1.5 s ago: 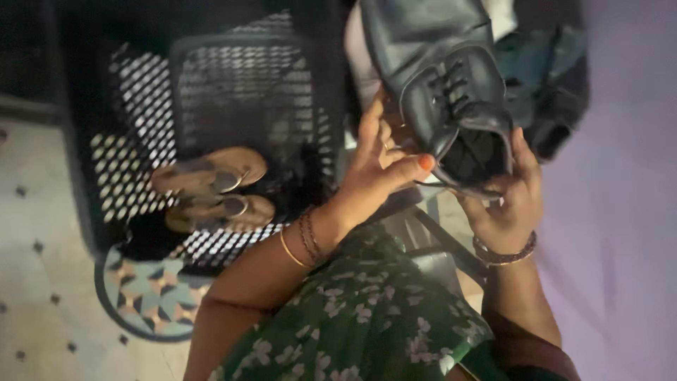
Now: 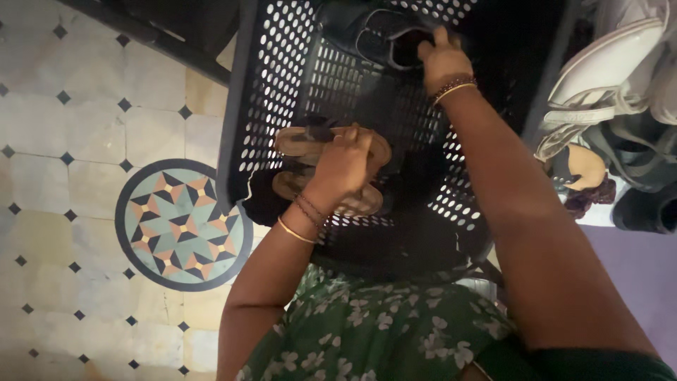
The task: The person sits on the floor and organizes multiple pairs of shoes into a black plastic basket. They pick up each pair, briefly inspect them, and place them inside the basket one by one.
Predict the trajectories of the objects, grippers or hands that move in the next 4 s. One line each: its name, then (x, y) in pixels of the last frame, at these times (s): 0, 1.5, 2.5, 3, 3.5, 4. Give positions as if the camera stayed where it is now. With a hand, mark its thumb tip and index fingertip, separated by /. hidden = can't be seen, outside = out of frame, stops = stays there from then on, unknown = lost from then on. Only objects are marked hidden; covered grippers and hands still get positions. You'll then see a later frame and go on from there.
black lace-up shoe: (383, 37) (392, 60) stops
black lace-up shoe: (647, 210) (647, 210) (647, 210) (647, 210) (654, 224) outside
left hand: (373, 159)/(369, 133) (401, 189)/(394, 137) (542, 259)/(580, 223) (592, 276)/(648, 263) (588, 275)/(634, 262) (605, 291)/(654, 267)
right hand: (429, 73)/(423, 56) (406, 171)/(413, 124) (555, 249)/(593, 220) (609, 254)/(676, 257) (610, 252)/(630, 258) (664, 290)/outside

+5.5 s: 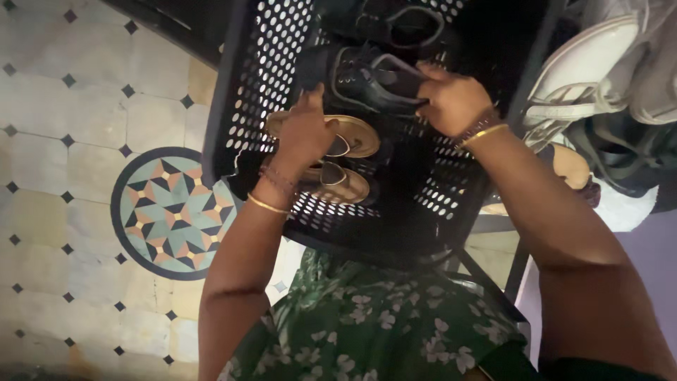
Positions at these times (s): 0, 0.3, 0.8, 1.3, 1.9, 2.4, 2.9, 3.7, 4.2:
black lace-up shoe: (386, 23) (386, 23) (386, 23) (386, 23) (386, 23) (386, 23) (386, 23) (371, 34) (367, 34)
black lace-up shoe: (362, 79) (358, 78) (355, 82) (350, 79) (351, 79) (352, 79) (348, 82) stops
left hand: (336, 123)/(319, 83) (337, 119)/(324, 80) (334, 125)/(319, 90) (337, 128)/(326, 97) (331, 125)/(325, 86) (337, 125)/(329, 88) (328, 123)/(329, 85) (333, 124)/(332, 89) (334, 125)/(336, 82)
right hand: (424, 111)/(421, 96) (411, 105)/(410, 90) (393, 113)/(407, 100) (408, 92)/(398, 79) (407, 90)/(398, 80) (407, 93)/(396, 82) (400, 100)/(381, 77) (411, 63)/(406, 61) (405, 95)/(401, 67)

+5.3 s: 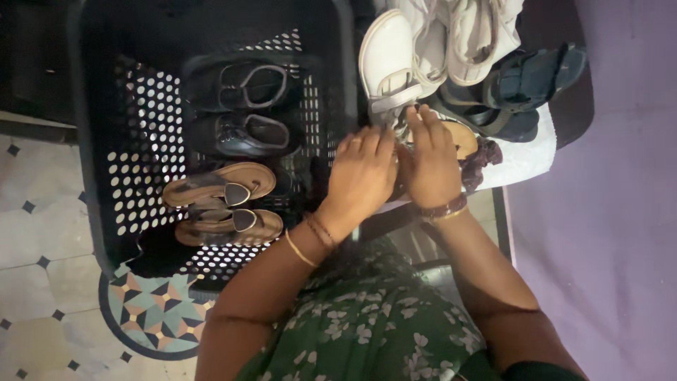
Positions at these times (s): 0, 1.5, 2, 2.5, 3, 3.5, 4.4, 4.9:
white strap shoe: (388, 69) (409, 73) (373, 88) (243, 112) (207, 91) (200, 87) (164, 95) (164, 95)
left hand: (391, 163)/(389, 129) (399, 155)/(377, 103) (391, 187)/(327, 119) (272, 174)/(238, 130) (217, 176)/(170, 156) (224, 173)/(177, 150) (230, 188)/(180, 156) (297, 208)/(273, 165)
right hand: (403, 152)/(412, 113) (418, 129)/(417, 126) (408, 152)/(397, 137) (285, 159)/(273, 137) (229, 119)/(230, 106) (226, 106)/(225, 87) (239, 153)/(221, 122) (294, 185)/(284, 146)

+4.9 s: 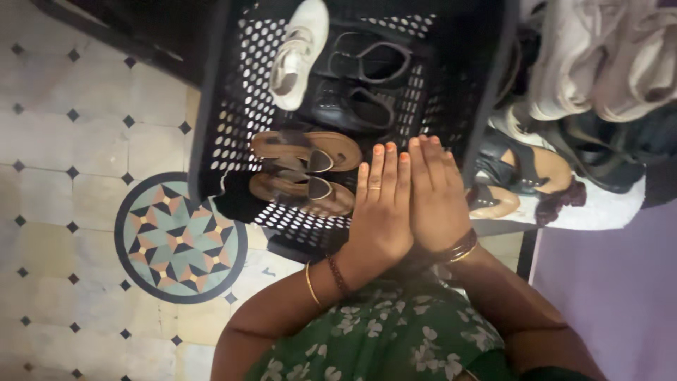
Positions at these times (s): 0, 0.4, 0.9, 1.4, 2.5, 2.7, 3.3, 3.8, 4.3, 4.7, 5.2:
white strap shoe: (640, 66) (640, 66) (640, 66) (640, 66) (445, 84) (403, 93) (323, 118) (311, 145) (311, 150) (306, 157) (310, 146)
left hand: (403, 202)/(400, 154) (432, 207)/(439, 159) (473, 203)/(497, 152) (459, 188)/(469, 138) (425, 168)/(405, 125) (376, 157)/(352, 121) (323, 165)/(284, 122) (310, 166)/(295, 141) (309, 173)/(295, 151) (304, 155)/(296, 132) (299, 88)/(299, 85)
right hand: (409, 179)/(416, 139) (441, 182)/(453, 146) (492, 176)/(528, 137) (565, 144)/(619, 99) (467, 166)/(487, 160) (436, 166)/(451, 160) (378, 158)/(379, 146) (370, 164)/(368, 157) (370, 175)/(365, 162) (356, 171)/(362, 155) (359, 134)/(370, 129)

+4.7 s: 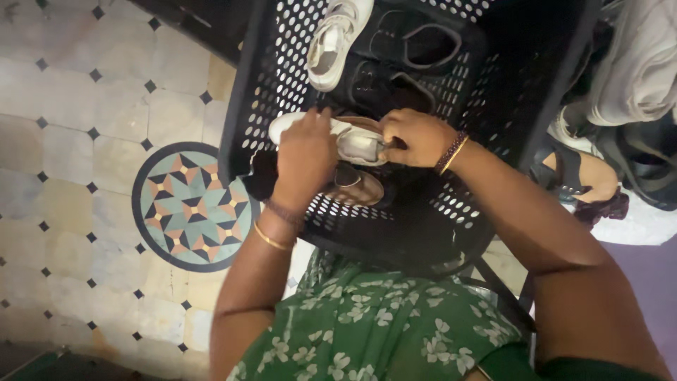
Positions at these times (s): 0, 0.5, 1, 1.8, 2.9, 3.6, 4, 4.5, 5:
white strap shoe: (336, 40) (341, 26) (399, 79) (340, 179) (309, 168) stops
white strap shoe: (336, 140) (334, 125) stops
white lace-up sneaker: (633, 64) (633, 64) (633, 64) (633, 64) (633, 64) (633, 64) (633, 64) (663, 60) (610, 72)
left hand: (333, 137)/(327, 113) (332, 65)/(331, 62) (393, 178)/(395, 167) (307, 173)/(308, 148) (453, 202)/(463, 152) (511, 202)/(534, 153) (498, 199)/(522, 153) (496, 202)/(517, 148) (509, 193)/(497, 114)
right hand: (384, 158)/(392, 143) (392, 121)/(404, 116) (411, 112)/(444, 31) (348, 196)/(336, 156) (449, 180)/(480, 126) (565, 149)/(647, 104) (580, 130)/(629, 94) (585, 122)/(620, 112) (532, 177)/(559, 163)

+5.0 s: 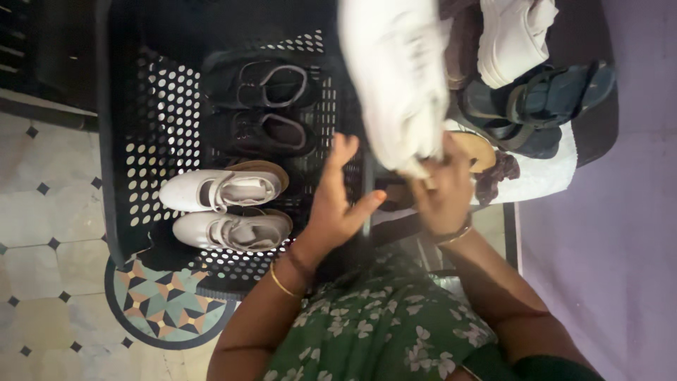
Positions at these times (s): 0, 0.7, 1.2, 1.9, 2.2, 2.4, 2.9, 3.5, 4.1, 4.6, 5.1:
white lace-up sneaker: (397, 79) (268, 142) (282, 152) (244, 102) (228, 98) (230, 98) (232, 101) (215, 105) stops
left hand: (381, 199)/(341, 137) (296, 200)/(250, 159) (297, 215)/(259, 160) (280, 213)/(235, 182) (272, 209)/(227, 178) (275, 202)/(230, 171) (281, 199)/(238, 168) (277, 200)/(230, 171) (357, 206)/(342, 159) (422, 192)/(429, 159) (413, 125)/(410, 127)
right hand: (407, 174)/(417, 156) (323, 224)/(316, 187) (325, 199)/(325, 147) (262, 127)/(274, 84) (243, 117)/(257, 77) (251, 119)/(257, 80) (240, 123)/(266, 92) (259, 152)/(261, 117) (356, 186)/(355, 153) (425, 179)/(440, 151) (403, 200)/(414, 169)

